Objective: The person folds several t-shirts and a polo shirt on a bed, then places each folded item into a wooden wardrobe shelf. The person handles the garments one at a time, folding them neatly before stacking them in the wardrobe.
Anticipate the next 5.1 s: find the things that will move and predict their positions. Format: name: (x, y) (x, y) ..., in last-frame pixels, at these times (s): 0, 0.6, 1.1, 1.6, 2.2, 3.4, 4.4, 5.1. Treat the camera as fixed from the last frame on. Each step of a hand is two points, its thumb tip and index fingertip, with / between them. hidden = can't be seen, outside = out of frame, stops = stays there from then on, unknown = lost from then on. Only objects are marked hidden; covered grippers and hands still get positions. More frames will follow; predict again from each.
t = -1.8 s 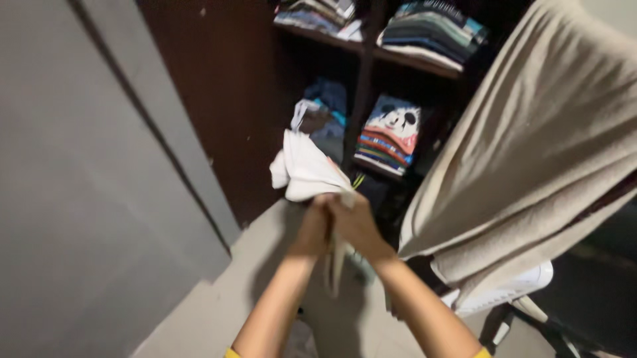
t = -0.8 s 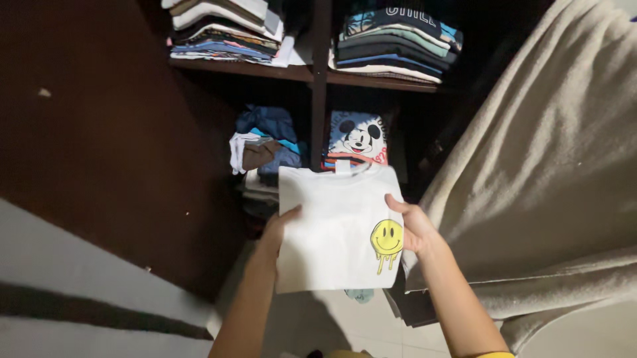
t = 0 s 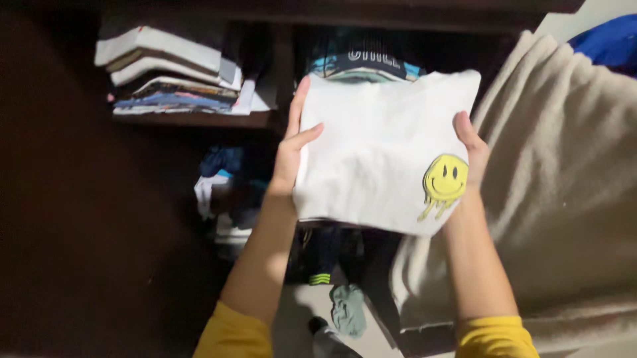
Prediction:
white t-shirt with yellow smiley: (383, 151) (375, 77) (365, 72) (364, 74) (368, 69) (381, 59) (362, 51) (357, 54)
left hand: (321, 132)/(309, 80) (309, 29)/(319, 23) (303, 17)/(303, 12) (308, 21)/(304, 15) (320, 51)/(318, 31) (326, 76)/(303, 46) (347, 56)/(351, 48) (343, 72)/(346, 66)
right hand: (463, 117)/(432, 103) (450, 11)/(424, 4) outside (416, 2)/outside (427, 18)/(431, 11) (342, 59)/(342, 55) (369, 52)/(369, 41) (363, 68)/(353, 49)

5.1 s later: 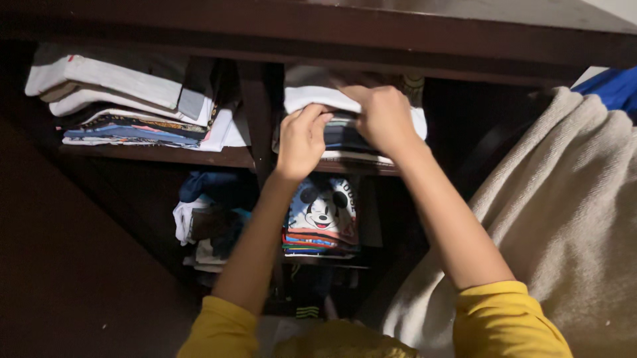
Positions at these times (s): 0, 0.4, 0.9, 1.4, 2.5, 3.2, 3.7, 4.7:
white t-shirt with yellow smiley: (343, 96) (338, 97) (340, 92) (343, 103) (356, 111) (345, 108) (351, 108) (359, 130)
left hand: (326, 117)/(329, 111) (324, 118)/(331, 110) (317, 122)/(324, 112) (313, 43)/(313, 33) (335, 55)/(330, 42) (345, 63)/(338, 38) (315, 88)/(308, 87) outside/(172, 336)
right hand: (352, 112)/(340, 91) (355, 106)/(338, 86) (365, 110)/(345, 87) (367, 121)/(333, 93) (376, 54)/(378, 46) (372, 70)/(377, 62) (386, 114)/(393, 110) (308, 268)/(319, 219)

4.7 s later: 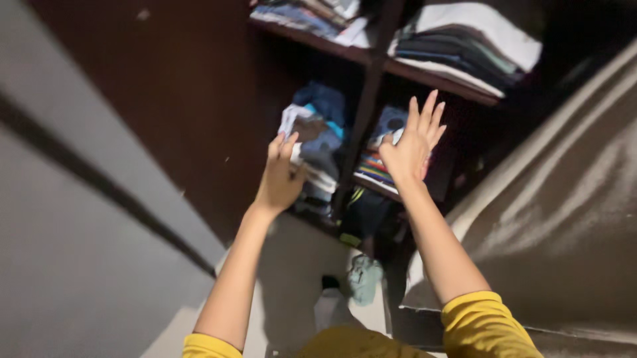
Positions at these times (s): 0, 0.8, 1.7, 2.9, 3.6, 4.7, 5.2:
left hand: (304, 168)/(296, 134) outside/(164, 354) outside outside outside unknown
right hand: (390, 139)/(414, 99) (215, 280)/(187, 266) outside outside outside unknown

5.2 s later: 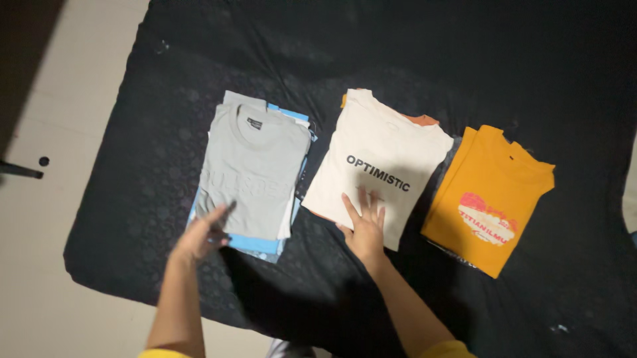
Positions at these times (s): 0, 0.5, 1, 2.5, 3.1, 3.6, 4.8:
cream OPTIMISTIC t-shirt: (378, 169) (379, 163) (388, 162) (388, 177) (360, 201) (355, 239) outside
rust orange printed t-shirt: (423, 120) (416, 122) (354, 197) (348, 210) (399, 155) (384, 178) (455, 317)
left hand: (220, 203)/(216, 202) (267, 222)/(255, 210) (347, 210)/(345, 209) (319, 231)/(330, 216) (314, 241)/(328, 225) (331, 216)/(336, 211) outside
right hand: (339, 227)/(343, 196) (355, 207)/(357, 188) (388, 190)/(387, 193) (409, 189)/(404, 174) (340, 263)/(333, 222) (366, 300)/(338, 276) outside

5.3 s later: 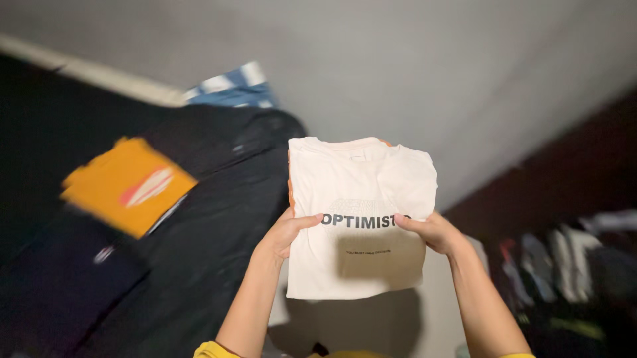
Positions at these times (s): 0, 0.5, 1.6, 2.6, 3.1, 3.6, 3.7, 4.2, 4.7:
cream OPTIMISTIC t-shirt: (358, 219) (502, 240) outside outside outside outside outside outside outside
rust orange printed t-shirt: (291, 191) (449, 192) outside hidden hidden outside outside outside outside
left hand: (320, 219)/(320, 195) (477, 221)/(465, 198) outside outside outside outside outside outside outside
right hand: (398, 219)/(391, 203) (549, 250)/(538, 234) outside outside outside outside outside outside outside

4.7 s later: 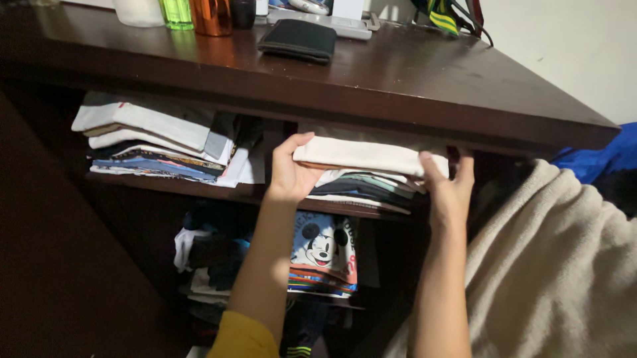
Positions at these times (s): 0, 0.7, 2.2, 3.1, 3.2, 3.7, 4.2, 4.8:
left hand: (307, 134)/(326, 134) (317, 169)/(330, 135) outside unknown
right hand: (430, 155)/(444, 144) (375, 173)/(389, 143) outside unknown

